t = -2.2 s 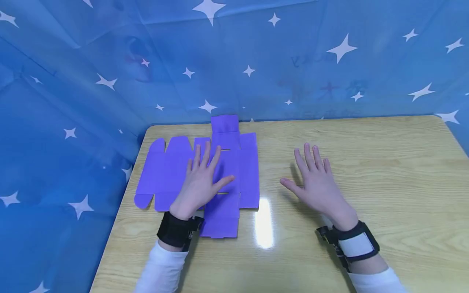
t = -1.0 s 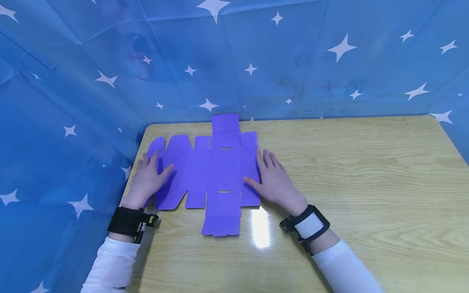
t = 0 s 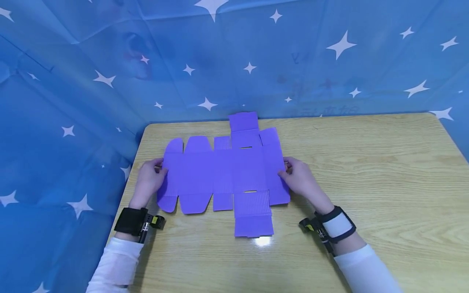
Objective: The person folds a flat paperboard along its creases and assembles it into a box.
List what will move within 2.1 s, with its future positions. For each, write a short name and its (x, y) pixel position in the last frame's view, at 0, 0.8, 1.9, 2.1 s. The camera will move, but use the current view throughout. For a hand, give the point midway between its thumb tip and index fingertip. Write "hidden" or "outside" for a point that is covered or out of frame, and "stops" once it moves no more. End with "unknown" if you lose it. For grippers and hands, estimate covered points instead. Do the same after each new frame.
purple paperboard box blank: (224, 171) (280, 175) (285, 178) (282, 180)
left hand: (165, 163) (213, 173) (221, 153) (221, 156)
right hand: (279, 165) (338, 166) (356, 197) (355, 192)

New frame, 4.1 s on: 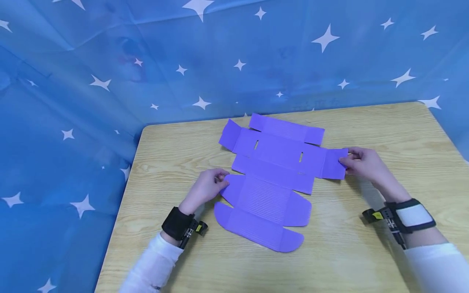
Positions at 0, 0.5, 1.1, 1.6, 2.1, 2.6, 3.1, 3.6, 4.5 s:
left hand: (227, 178) (234, 192) (234, 183) (252, 170) (277, 187) unknown
right hand: (339, 156) (328, 137) (329, 137) (331, 135) (332, 135) (333, 136) (332, 136) (311, 125) (285, 120)

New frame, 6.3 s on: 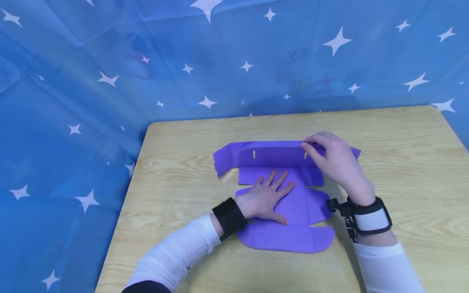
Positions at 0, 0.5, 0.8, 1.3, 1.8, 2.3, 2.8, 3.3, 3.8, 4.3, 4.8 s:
right hand: (300, 146) (300, 154) stops

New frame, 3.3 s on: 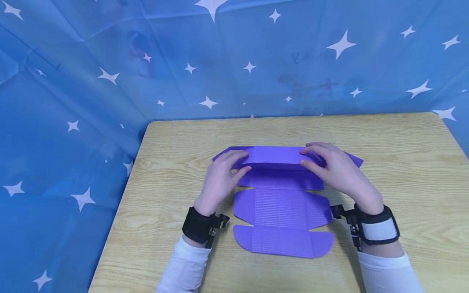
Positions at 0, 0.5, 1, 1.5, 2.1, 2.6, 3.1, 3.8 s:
left hand: (248, 160) (251, 164) (252, 167) (252, 167) (251, 166) (243, 167) (238, 172) (245, 169)

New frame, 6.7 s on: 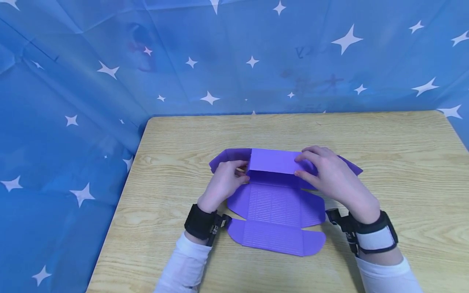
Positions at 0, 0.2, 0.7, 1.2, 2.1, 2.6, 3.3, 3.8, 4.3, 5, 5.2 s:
left hand: (248, 171) (245, 169) (231, 149) (226, 162) (240, 165) (238, 171) (246, 172) (252, 174) (251, 169) (249, 163) (249, 163)
right hand: (294, 167) (294, 166) (294, 166) (293, 165) (301, 159) (301, 160) (301, 160) (298, 160) (293, 164) (288, 166) (289, 166)

